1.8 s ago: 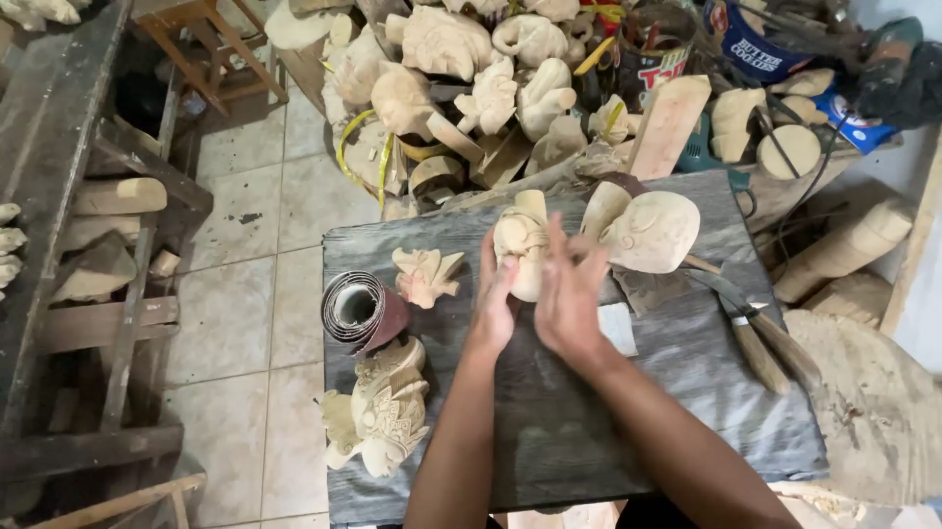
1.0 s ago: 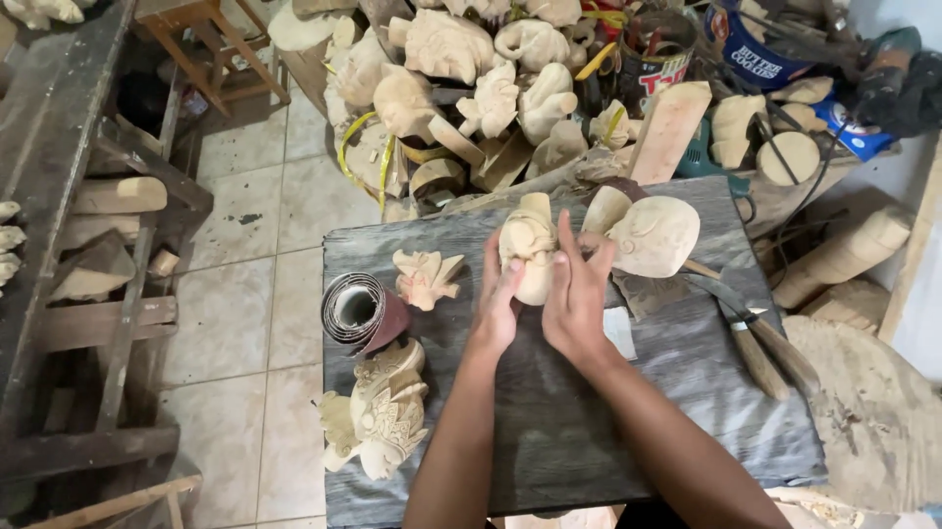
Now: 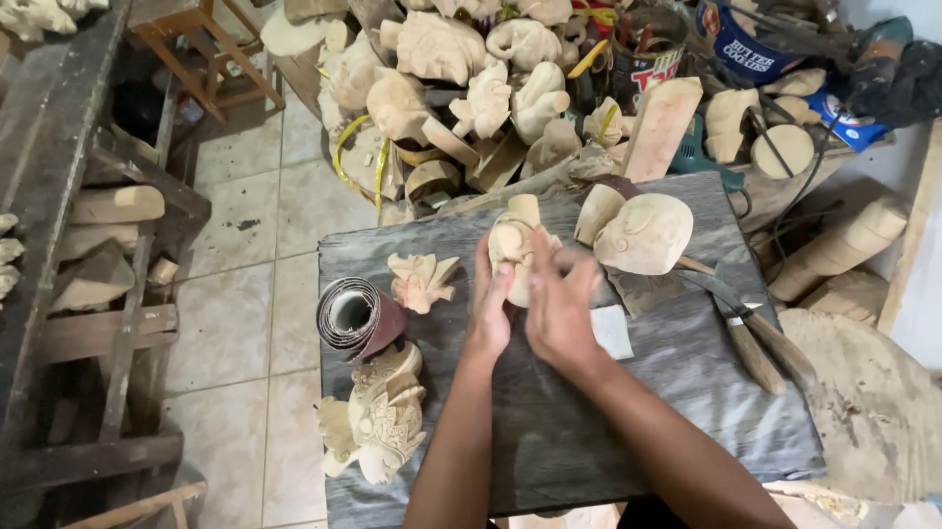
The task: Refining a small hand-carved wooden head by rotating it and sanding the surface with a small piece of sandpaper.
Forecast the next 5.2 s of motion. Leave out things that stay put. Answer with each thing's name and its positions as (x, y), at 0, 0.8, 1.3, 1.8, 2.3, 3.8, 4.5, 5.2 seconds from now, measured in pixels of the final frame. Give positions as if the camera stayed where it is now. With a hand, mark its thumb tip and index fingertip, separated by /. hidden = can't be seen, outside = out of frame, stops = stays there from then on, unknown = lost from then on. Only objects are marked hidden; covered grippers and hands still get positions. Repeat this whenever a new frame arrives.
carved wooden head with neck peg: (514, 250) (521, 250) (519, 249) (521, 252) (523, 252) (521, 253) (533, 245) (531, 251)
small piece of maroon sandpaper: hidden (552, 244) hidden hidden hidden (561, 253) (570, 257) (580, 261)
right hand: (536, 278)/(536, 232) (555, 260)/(553, 217) (542, 274)/(542, 227) (558, 252)/(560, 207) (557, 265)/(559, 222) (551, 260)/(554, 222) (550, 260)/(565, 219) (590, 259)/(579, 228)

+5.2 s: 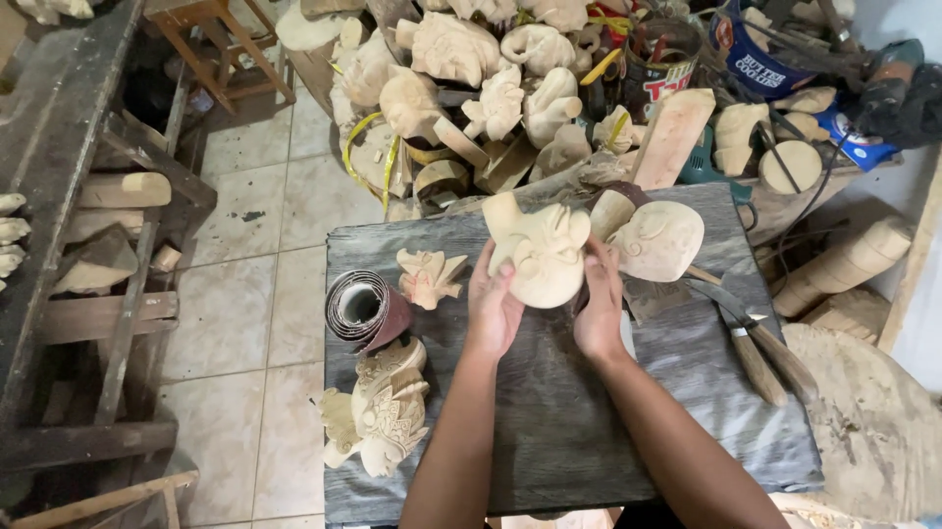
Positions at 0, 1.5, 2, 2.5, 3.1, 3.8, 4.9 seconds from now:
small piece of maroon sandpaper: (589, 264) (568, 268) (550, 258) (556, 254) (553, 255) (566, 248) (566, 244)
left hand: (508, 268)/(501, 231) (537, 275)/(522, 240) (538, 278)/(512, 230) (548, 278)/(519, 231) (545, 275)/(510, 234) (556, 283)/(522, 238) (554, 279)/(518, 237)
right hand: (599, 263)/(589, 232) (555, 282)/(567, 243) (549, 282)/(553, 237) (558, 281)/(557, 238) (561, 283)/(558, 240) (576, 266)/(580, 225) (579, 260)/(577, 221)

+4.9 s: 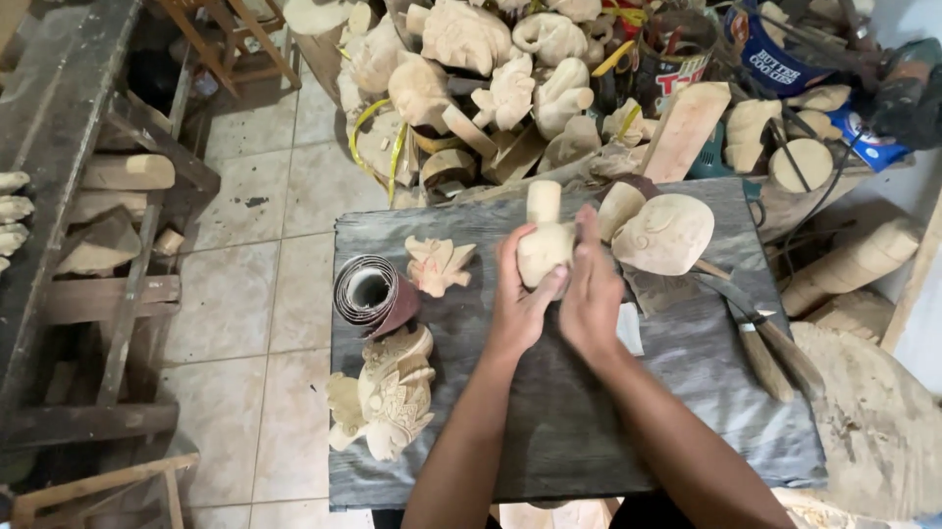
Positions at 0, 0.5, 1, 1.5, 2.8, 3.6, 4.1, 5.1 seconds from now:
right hand: (590, 252)/(589, 213) (588, 247)/(584, 210) (577, 260)/(574, 222) (571, 269)/(568, 229) (570, 272)/(567, 234) (571, 270)/(568, 235) (583, 250)/(584, 215) (578, 252)/(576, 215)

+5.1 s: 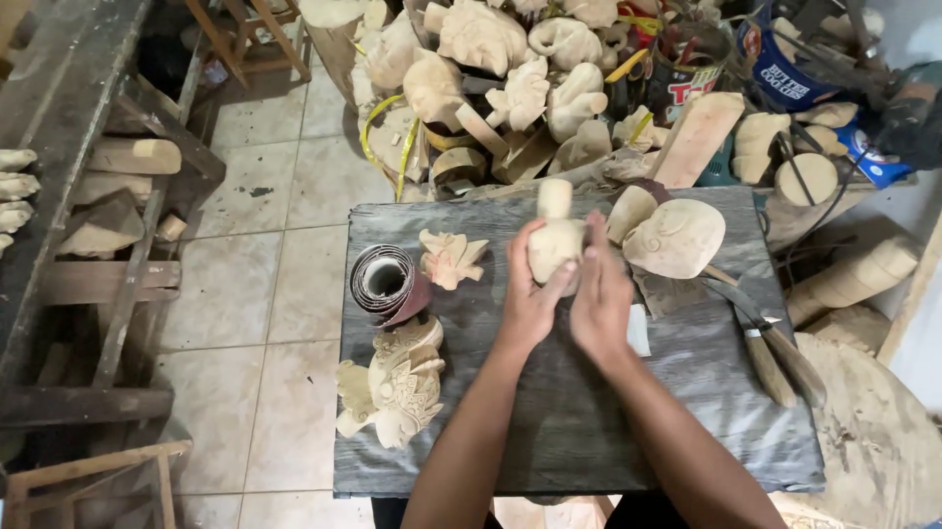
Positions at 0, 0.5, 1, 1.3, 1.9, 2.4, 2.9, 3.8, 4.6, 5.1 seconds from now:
carved wooden head with neck peg: (555, 242) (558, 242) (552, 239) (550, 239) (555, 243) (549, 240) (548, 243) (561, 245) (558, 250) (529, 235)
small piece of maroon sandpaper: (589, 237) (591, 239) (590, 238) (589, 238) (588, 237) (601, 241) (614, 245) (605, 247) (609, 245) (625, 252)
left hand: (581, 267)/(547, 222) (578, 267)/(546, 222) (570, 262)/(535, 220) (569, 261)/(534, 220) (575, 266)/(540, 221) (569, 263)/(535, 221) (547, 251)/(517, 215) (570, 266)/(530, 227) (493, 244)/(549, 227) (487, 230)/(529, 213)
right hand: (594, 250)/(594, 215) (598, 256)/(597, 220) (585, 264)/(583, 229) (581, 261)/(582, 227) (595, 247)/(593, 212) (581, 271)/(576, 236) (634, 253)/(629, 223) (601, 255)/(599, 230) (604, 255)/(615, 220) (628, 259)/(634, 229)

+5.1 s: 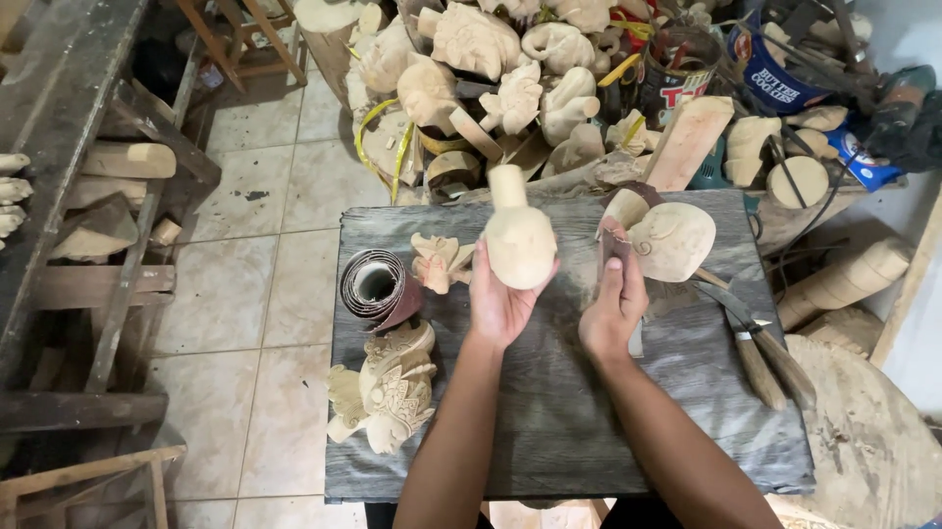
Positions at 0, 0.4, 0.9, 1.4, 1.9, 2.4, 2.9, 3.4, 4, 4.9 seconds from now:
carved wooden head with neck peg: (518, 238) (553, 253) (541, 250) (540, 251) (544, 251) (538, 250) stops
small piece of maroon sandpaper: (612, 254) (602, 256) (587, 265) (586, 254) (586, 249) (577, 255) stops
left hand: (475, 233)/(518, 216) (528, 257)/(517, 215) (533, 255)/(525, 235) (555, 257)/(538, 235) (569, 261)/(536, 229) (564, 256)/(528, 226) (555, 253)/(519, 226) (558, 259)/(518, 228) (554, 257)/(510, 225) (566, 261)/(525, 228)
right hand: (615, 261)/(622, 232) (605, 270)/(613, 234) (581, 282)/(591, 243) (585, 271)/(590, 227) (591, 269)/(591, 224) (584, 275)/(577, 231) (585, 271)/(583, 234) (591, 262)/(590, 229) (583, 273)/(582, 235) (591, 267)/(585, 232)

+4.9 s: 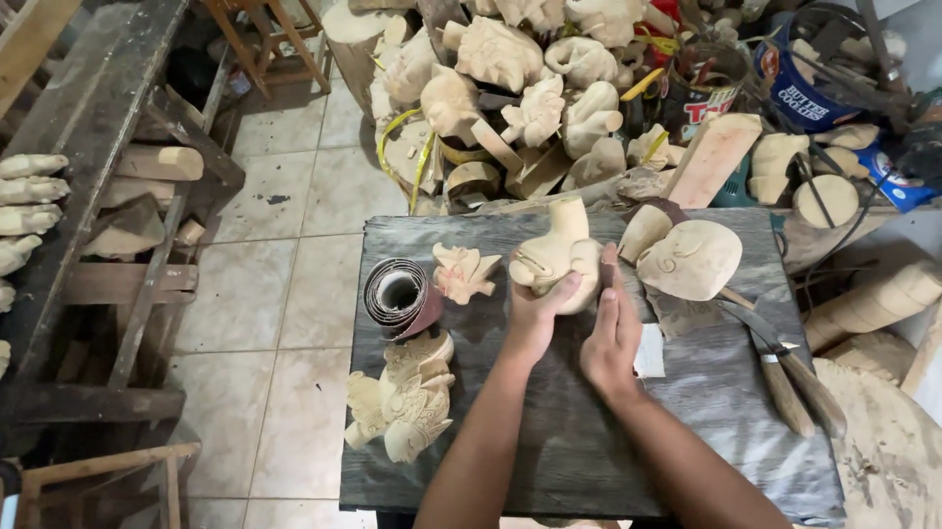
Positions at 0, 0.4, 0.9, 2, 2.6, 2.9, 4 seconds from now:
right hand: (615, 283)/(609, 248) (622, 277)/(615, 245) (608, 287)/(603, 250) (626, 267)/(609, 248) (622, 274)/(618, 240) (618, 278)/(607, 245) (605, 275)/(596, 242)

